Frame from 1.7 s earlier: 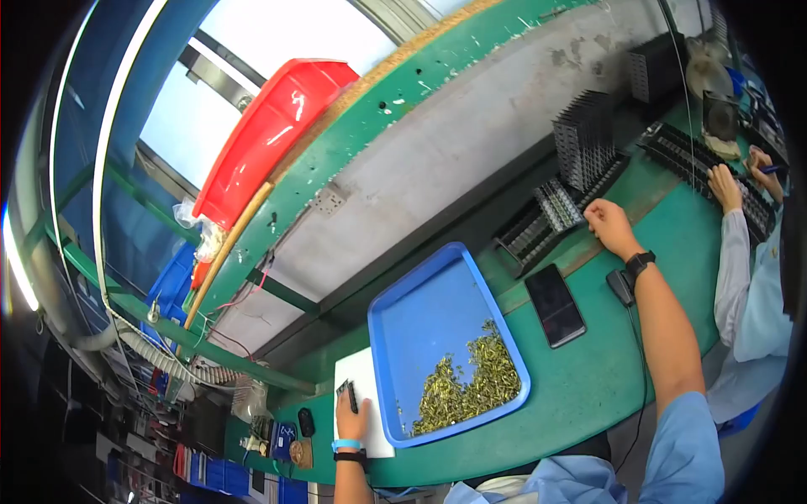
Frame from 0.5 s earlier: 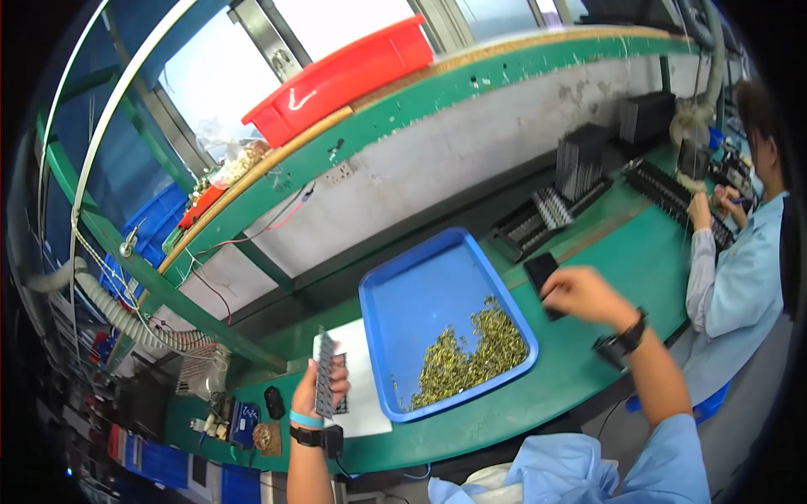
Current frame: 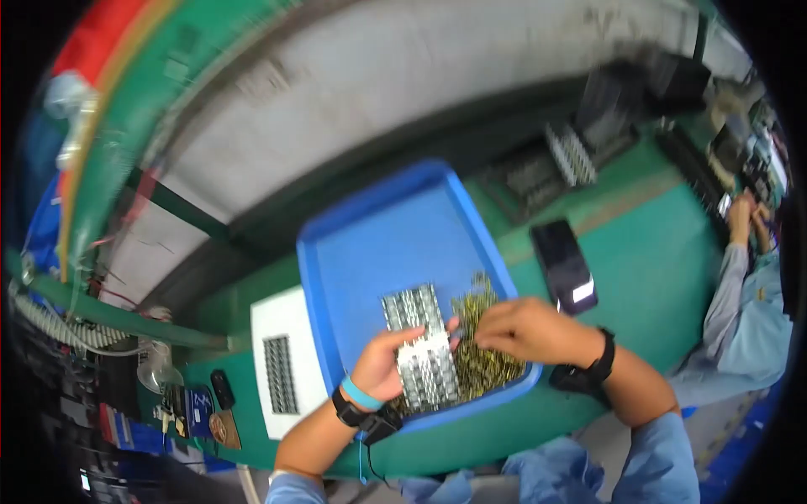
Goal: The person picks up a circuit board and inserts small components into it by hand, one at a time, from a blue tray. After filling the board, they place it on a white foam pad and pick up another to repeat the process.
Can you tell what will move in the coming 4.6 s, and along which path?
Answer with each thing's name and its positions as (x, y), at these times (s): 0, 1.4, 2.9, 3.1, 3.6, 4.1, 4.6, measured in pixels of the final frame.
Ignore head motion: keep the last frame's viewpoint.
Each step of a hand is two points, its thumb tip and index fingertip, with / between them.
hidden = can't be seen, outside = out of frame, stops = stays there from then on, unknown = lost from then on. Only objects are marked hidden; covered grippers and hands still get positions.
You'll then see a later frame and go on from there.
black circuit board panel: (421, 348) (433, 386) (435, 390) (435, 391) (435, 391) (419, 383) (425, 386)
small black and yellow capacitor: hidden (449, 333) hidden hidden hidden (426, 327) (426, 327)
left hand: (418, 327)/(442, 311) (387, 328)/(464, 345) (403, 342)/(471, 361) (404, 344)/(468, 353) (406, 343)/(469, 351) (380, 321)/(447, 323) unknown
right hand: (487, 343)/(485, 341) (456, 335)/(449, 327) (462, 361)/(455, 338) (459, 357)/(448, 343) (455, 346)/(452, 331) (477, 356)/(470, 346) (470, 325)/(466, 314)

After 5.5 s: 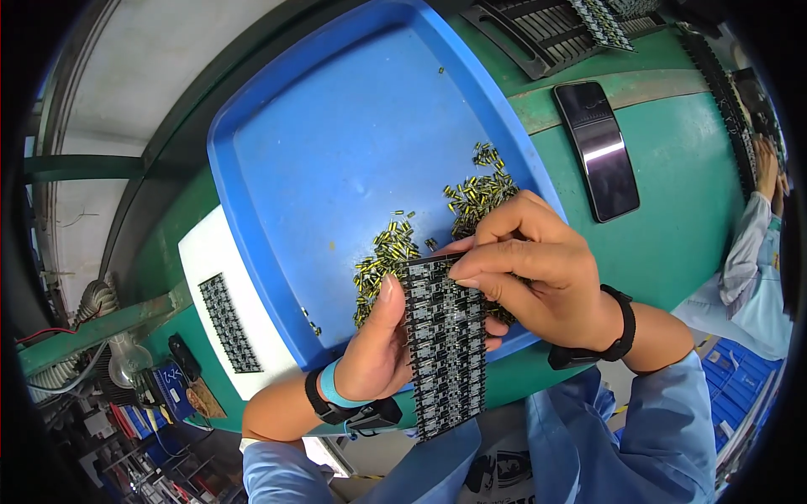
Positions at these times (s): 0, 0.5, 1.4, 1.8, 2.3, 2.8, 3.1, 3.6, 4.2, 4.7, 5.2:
black circuit board panel: (446, 348) (447, 346) (446, 348) (427, 342) (415, 329) (424, 335) (436, 340) (441, 345) (438, 348) (432, 342) (419, 331)
small black and yellow capacitor: (451, 280) (451, 286) (436, 279) (430, 275) (419, 266) (419, 266) hidden hidden hidden hidden hidden
small black and yellow capacitor: hidden hidden hidden hidden hidden (470, 262) (450, 283) (444, 299) hidden hidden (417, 282)
left hand: (372, 262)/(479, 269) (376, 265)/(479, 271) (378, 266)/(471, 255) (352, 248)/(447, 231) (336, 242)/(433, 221) (349, 244)/(444, 231) (368, 254)/(460, 251) (371, 257)/(474, 263) (375, 254)/(470, 257) (354, 249)/(453, 242) (341, 243)/(437, 223)
right hand: (474, 271)/(460, 267) (471, 288)/(464, 274) (482, 308)/(458, 290) (477, 301)/(455, 280) (485, 271)/(485, 264) (482, 263)/(465, 256) (473, 276)/(452, 275) (468, 295)/(447, 294) (490, 340)/(457, 309) (472, 324)/(448, 304) (493, 279)/(485, 268)

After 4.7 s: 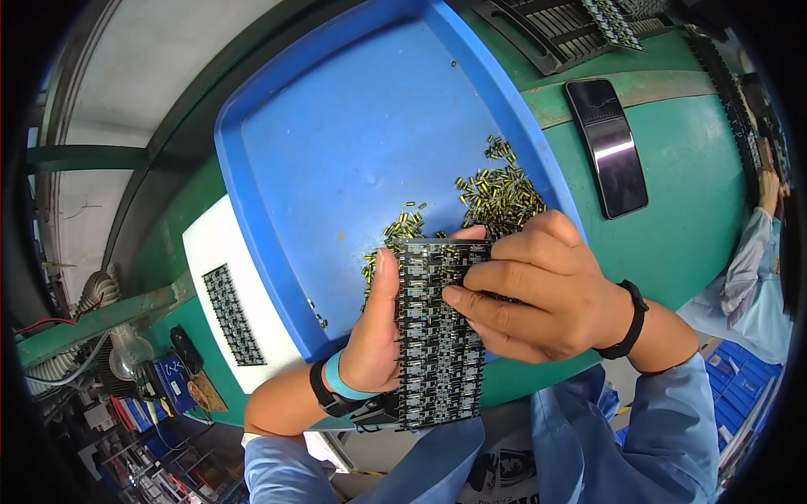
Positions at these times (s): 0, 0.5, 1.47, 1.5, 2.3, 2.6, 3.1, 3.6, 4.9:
black circuit board panel: (440, 334) (427, 322) (446, 334) (447, 335) (446, 341) (440, 338) (420, 328) (415, 323) (435, 314)
small black and yellow capacitor: hidden hidden (451, 297) (450, 298) hidden hidden hidden hidden (435, 281)
left hand: (362, 238)/(462, 233) (349, 232)/(447, 213) (368, 236)/(468, 229) (370, 237)/(468, 231) (374, 241)/(480, 244) (361, 243)/(460, 235) (336, 235)/(438, 213) (334, 235)/(431, 214) (353, 227)/(445, 206)
right hand: (481, 315)/(459, 294) (502, 271)/(494, 260) (474, 285)/(458, 284) (473, 288)/(457, 288) (478, 331)/(458, 309) (473, 337)/(452, 304) (531, 192)/(561, 109) (508, 255)/(498, 206) (506, 250)/(493, 238)

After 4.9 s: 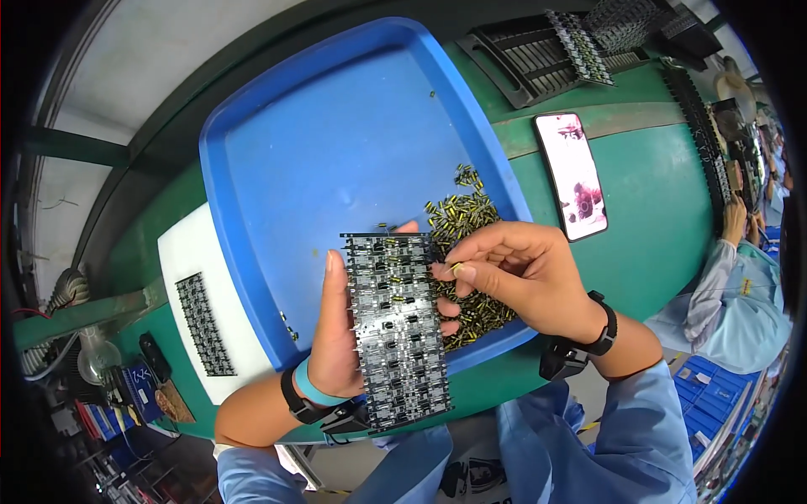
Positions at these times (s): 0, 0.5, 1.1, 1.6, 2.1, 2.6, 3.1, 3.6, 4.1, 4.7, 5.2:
black circuit board panel: (397, 330) (410, 341) (410, 339) (399, 333) (385, 327) (384, 331) (392, 335) (395, 335) (399, 331) stops
small black and yellow capacitor: (456, 268) (424, 317) (420, 332) hidden hidden hidden hidden hidden hidden hidden hidden
small black and yellow capacitor: hidden hidden hidden hidden hidden (439, 290) (443, 289) (440, 287) (417, 349) (414, 349) (397, 335)
left hand: (323, 245)/(409, 229) (346, 250)/(427, 237) (350, 248)/(433, 238) (330, 249)/(420, 232) (315, 244)/(404, 226) (309, 245)/(401, 229) (318, 245)/(415, 234) (320, 246)/(416, 235) (313, 250)/(413, 229) (318, 264)/(407, 232) (318, 252)/(406, 227)
right hand: (465, 272)/(452, 260) (442, 316)/(431, 308) (454, 321)/(427, 323) (449, 348)/(413, 331) (465, 295)/(463, 288) (451, 299)/(432, 291) (455, 290)/(437, 280) (451, 288)/(437, 286) (431, 357)/(425, 341) (431, 351)/(423, 339) (436, 349)/(421, 349)

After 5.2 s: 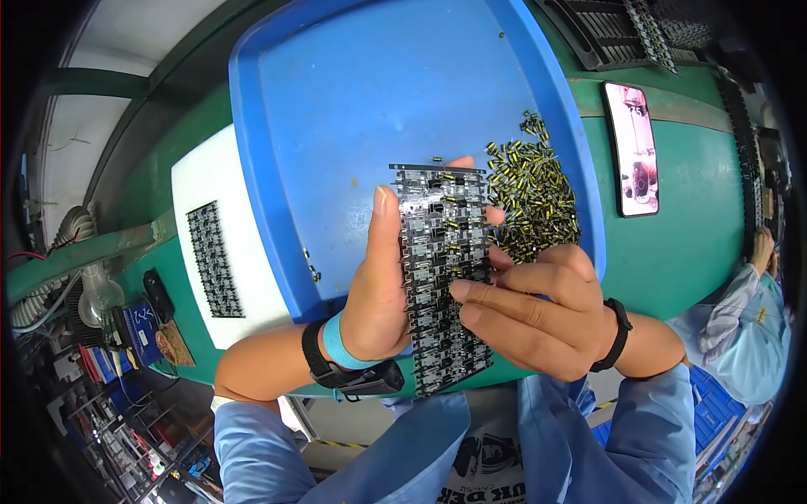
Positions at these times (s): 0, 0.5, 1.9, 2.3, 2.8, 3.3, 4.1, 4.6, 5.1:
black circuit board panel: (445, 277) (419, 262) (449, 269) (456, 273) (465, 272) (464, 272) (465, 273) (451, 260) (444, 257)
small black and yellow capacitor: (443, 285) (425, 267) hidden hidden hidden hidden hidden hidden hidden
small black and yellow capacitor: hidden hidden (507, 250) (495, 270) (476, 293) hidden hidden hidden (453, 290)
left hand: (366, 175)/(465, 164) (335, 172)/(435, 149) (389, 183)/(488, 204) (404, 187)/(496, 211) (410, 187)/(487, 189) (409, 188)/(487, 187) (411, 191)/(495, 190) (381, 181)/(470, 173) (367, 179)/(459, 166)
right hand: (484, 307)/(474, 303) (509, 253)/(505, 236) (518, 251)/(517, 237) (512, 272)/(515, 257) (510, 295)/(486, 296) (511, 299)/(485, 304) (507, 305)/(483, 305) (503, 289)/(476, 294) (532, 243)/(518, 231)

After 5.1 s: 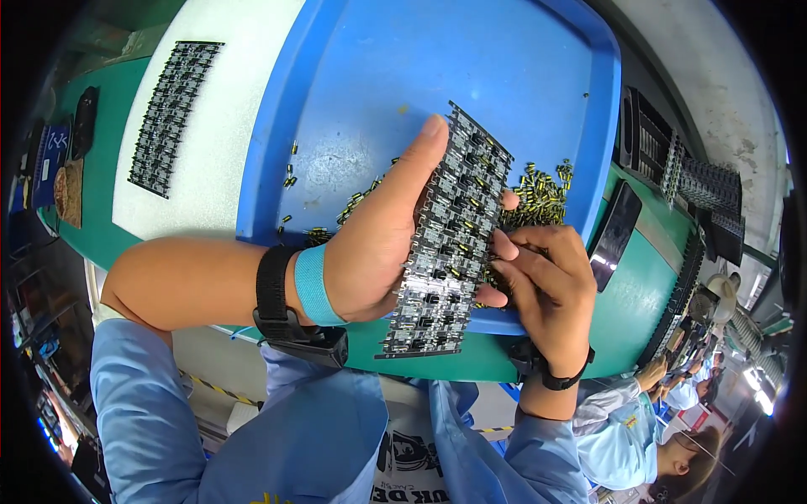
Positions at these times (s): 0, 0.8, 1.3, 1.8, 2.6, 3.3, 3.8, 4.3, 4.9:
black circuit board panel: (449, 237) (448, 236) (449, 243) (458, 253) (460, 256) (470, 257) (467, 261) (452, 241) (446, 238)
small black and yellow capacitor: hidden (537, 254) (521, 270) hidden hidden hidden hidden hidden hidden
left hand: (427, 117)/(509, 165) (429, 114)/(505, 171) (443, 121)/(505, 182) (467, 136)/(519, 184) (468, 134)/(527, 195) (473, 133)/(538, 197) (476, 148)/(538, 187) (449, 118)/(519, 184) (425, 116)/(520, 172)
right hand: (508, 265)/(508, 248) (538, 257)/(543, 243) (514, 276)/(525, 267) (469, 307)/(467, 301) (468, 312)/(463, 312) (468, 328)/(456, 331) (463, 335)/(445, 322) (450, 332)/(449, 305) (503, 272)/(503, 247)

